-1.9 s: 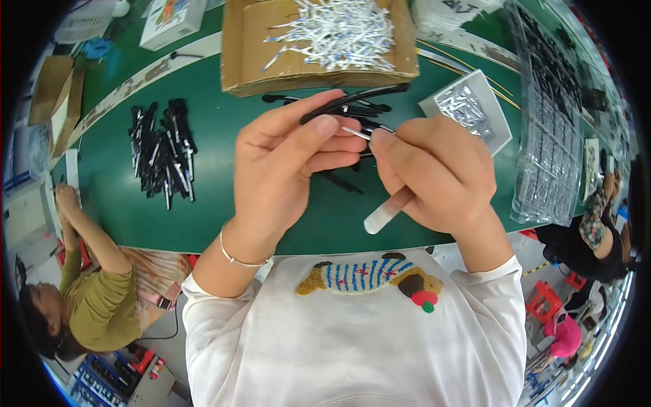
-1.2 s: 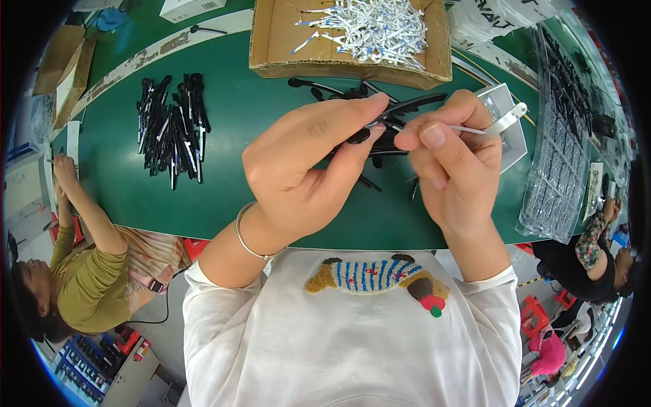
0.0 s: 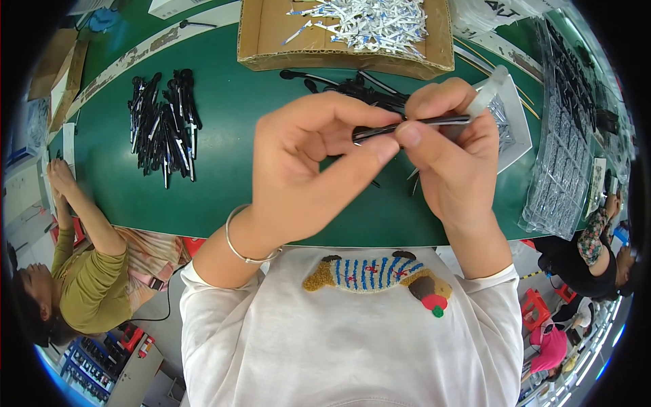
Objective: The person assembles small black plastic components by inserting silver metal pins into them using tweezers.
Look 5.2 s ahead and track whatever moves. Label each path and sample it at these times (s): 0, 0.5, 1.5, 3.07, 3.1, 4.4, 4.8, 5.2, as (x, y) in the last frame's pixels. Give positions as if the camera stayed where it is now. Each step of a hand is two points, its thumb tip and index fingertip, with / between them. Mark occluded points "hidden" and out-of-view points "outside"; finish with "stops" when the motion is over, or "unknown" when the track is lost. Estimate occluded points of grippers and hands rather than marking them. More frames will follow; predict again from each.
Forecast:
metal tweezers: (472, 110) (473, 118) (496, 134) (449, 127) (449, 126) (444, 129) (488, 115) (479, 137)
black plastic arm: (409, 124) (403, 129) (400, 135) (385, 136) (386, 137) (388, 129) (363, 111) (369, 127)
thin silver metal strip: (439, 122) (422, 116) (415, 122) (396, 128) (396, 129) (401, 121) (366, 107) hidden
left hand: (384, 147)/(390, 115) (382, 144)/(391, 135) (377, 150)/(377, 143) (379, 149)/(376, 139) (379, 149)/(376, 141) (373, 141)/(377, 136) (359, 123)/(369, 99) (359, 136)/(370, 110)
right hand: (409, 124)/(423, 102) (414, 123)/(418, 92) (434, 124)/(448, 109) (402, 132)/(397, 119) (403, 130)/(397, 118) (392, 129)/(393, 121) (521, 83)/(451, 90) (483, 146)/(462, 110)

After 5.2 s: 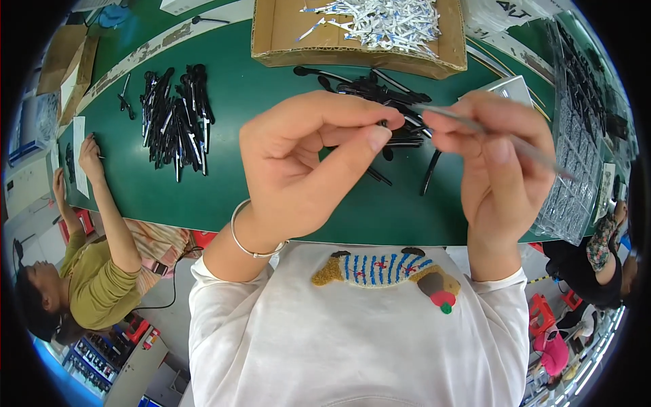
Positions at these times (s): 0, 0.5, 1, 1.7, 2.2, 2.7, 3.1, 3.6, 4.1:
metal tweezers: (490, 136) (452, 198) (444, 205) (489, 219) (525, 152) (500, 155) (452, 218) (462, 235) (514, 146)
black plastic arm: (382, 124) (390, 148) (391, 151) (396, 149) (394, 165) (393, 162) (387, 161) (396, 156) (393, 160)
left hand: (372, 133)/(383, 108) (366, 155)/(379, 132) (368, 158)/(381, 134) (365, 144)/(389, 129) (381, 163)/(397, 140) (380, 157)/(392, 143) (371, 161)/(377, 139) (369, 149)/(382, 140) (374, 152)/(381, 138)
right hand: (494, 145)/(474, 109) (440, 210)/(446, 195) (432, 221)/(436, 202) (443, 185)/(450, 184) (481, 138)/(457, 130) (525, 151)/(497, 141) (438, 216)/(450, 211) (442, 198)/(448, 205) (468, 126)/(448, 107)

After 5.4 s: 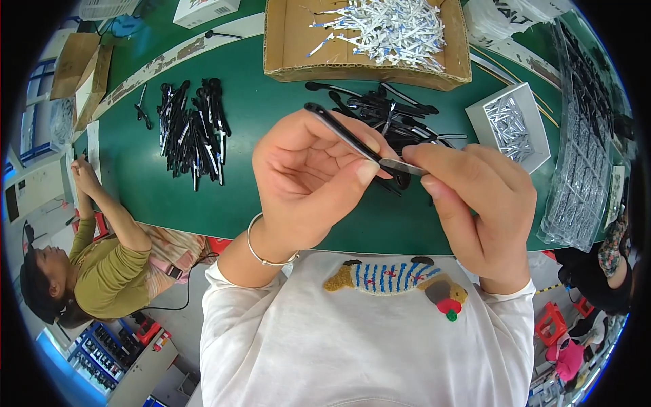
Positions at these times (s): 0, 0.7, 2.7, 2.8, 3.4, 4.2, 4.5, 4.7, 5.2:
metal tweezers: (419, 172) (423, 197) (420, 149) (423, 150) (474, 187) (426, 132) stops
black plastic arm: (351, 139) (359, 199) (384, 142) (383, 143) (392, 161) hidden hidden hidden hidden
thin silver metal strip: (346, 134) hidden (388, 138) (388, 140) (407, 159) hidden hidden hidden hidden
black plastic arm: hidden hidden hidden hidden hidden hidden hidden (228, 117) (276, 128)
left hand: (368, 167)/(356, 148) (386, 202)/(368, 180) (373, 149)/(385, 132) (372, 149)/(385, 132) (353, 159)/(385, 143) (219, 167)/(211, 165) (227, 135)/(220, 130) (227, 126)/(222, 122) (238, 119)/(236, 114)
right hand: (441, 180)/(426, 159) (442, 200)/(434, 173) (422, 130)/(403, 109) (422, 132)/(406, 114) (432, 161)/(428, 140) (424, 138)/(424, 123) (429, 144)/(430, 134) stops

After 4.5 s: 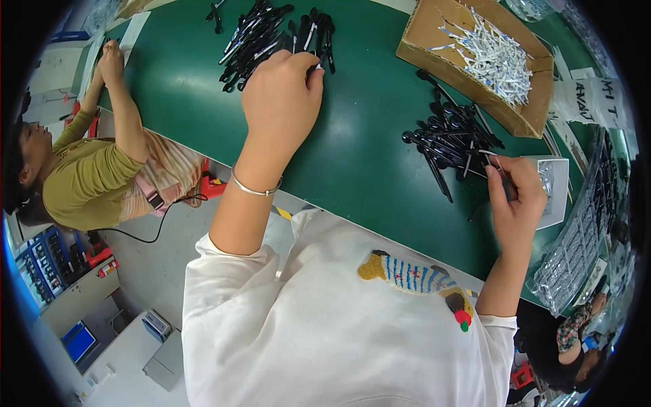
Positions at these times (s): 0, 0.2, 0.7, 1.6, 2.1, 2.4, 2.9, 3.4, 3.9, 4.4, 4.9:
metal tweezers: (494, 159) (495, 159) (494, 159) (487, 173) (556, 182) (543, 196) (529, 183) (554, 191) (573, 198) (587, 204) (506, 218)
black plastic arm: hidden (327, 57) (369, 91) (364, 64) (516, 139) (525, 158) (515, 156) (500, 137) (468, 111) (486, 122) (522, 126)
thin silver metal strip: hidden hidden hidden hidden hidden hidden hidden hidden hidden (566, 183) (503, 144)
left hand: (315, 72)/(310, 65) (321, 64)/(317, 58) (336, 63)/(336, 59) (368, 68)/(374, 59) (507, 135)/(520, 103) (492, 141)/(513, 132) (491, 147)/(507, 140) (481, 131)/(495, 123) (467, 110)/(479, 100) (476, 123)/(485, 108) (496, 126)/(504, 113)
right hand: (494, 168)/(498, 161) (495, 170)/(499, 162) (496, 170)/(498, 163) (484, 172)/(489, 161) (518, 163)/(533, 145) (529, 177)/(538, 164) (512, 168)/(526, 154) (569, 169)/(575, 169) (553, 181)/(558, 174) (561, 186)/(564, 184) (505, 170)/(519, 158)

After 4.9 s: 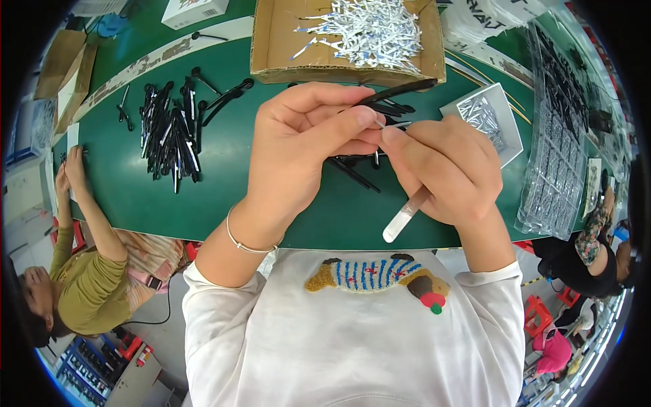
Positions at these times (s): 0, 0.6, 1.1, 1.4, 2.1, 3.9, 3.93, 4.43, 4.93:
metal tweezers: (417, 200) (472, 123) (460, 118) (455, 116) (457, 116) (470, 116) (470, 116) (456, 118) (444, 126)
black plastic arm: (395, 92) (378, 102) (382, 109) (384, 110) (386, 111) (391, 127) stops
thin silver metal strip: (380, 124) (396, 118) (388, 116) (387, 118) (389, 118) (402, 122) (402, 121) (402, 120) (397, 116)
left hand: (359, 112)/(368, 90) (350, 108)/(351, 96) (356, 116)/(363, 106) (355, 119)/(363, 108) (360, 125)/(360, 105) (374, 146)/(381, 127) (373, 146)/(380, 127) (377, 150)/(382, 134) (378, 140)/(373, 134)
right hand: (400, 147)/(400, 131) (414, 127)/(420, 124) (403, 121)/(414, 126) (402, 121)/(414, 126) (404, 122)/(417, 128) (424, 116)/(419, 93) (425, 116)/(420, 94) (412, 120)/(402, 107) (398, 123)/(391, 121)

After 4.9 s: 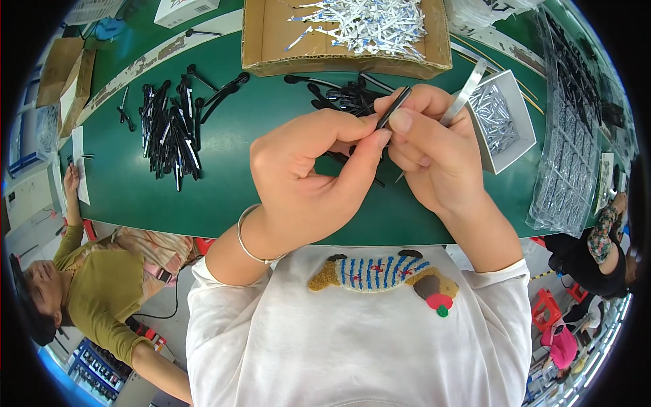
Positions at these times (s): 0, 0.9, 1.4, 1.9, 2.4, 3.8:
metal tweezers: (449, 116) (456, 111) (467, 109) (463, 110) (488, 125) (455, 193)
black plastic arm: (387, 116) (392, 122) (396, 129) (393, 125) (369, 124) (372, 150)
thin silver metal strip: (397, 106) (401, 111) (405, 120) (399, 115) (372, 123) hidden
left hand: (377, 133)/(371, 126) (384, 145)/(376, 139) (386, 152)/(376, 145) (386, 145)/(379, 130) (357, 130)/(362, 108) (341, 135)/(355, 122)
right hand: (397, 114)/(389, 111) (411, 103)/(402, 103) (420, 108)/(407, 102) (408, 106)/(404, 105) (524, 91)/(449, 103) (425, 185)/(434, 188)

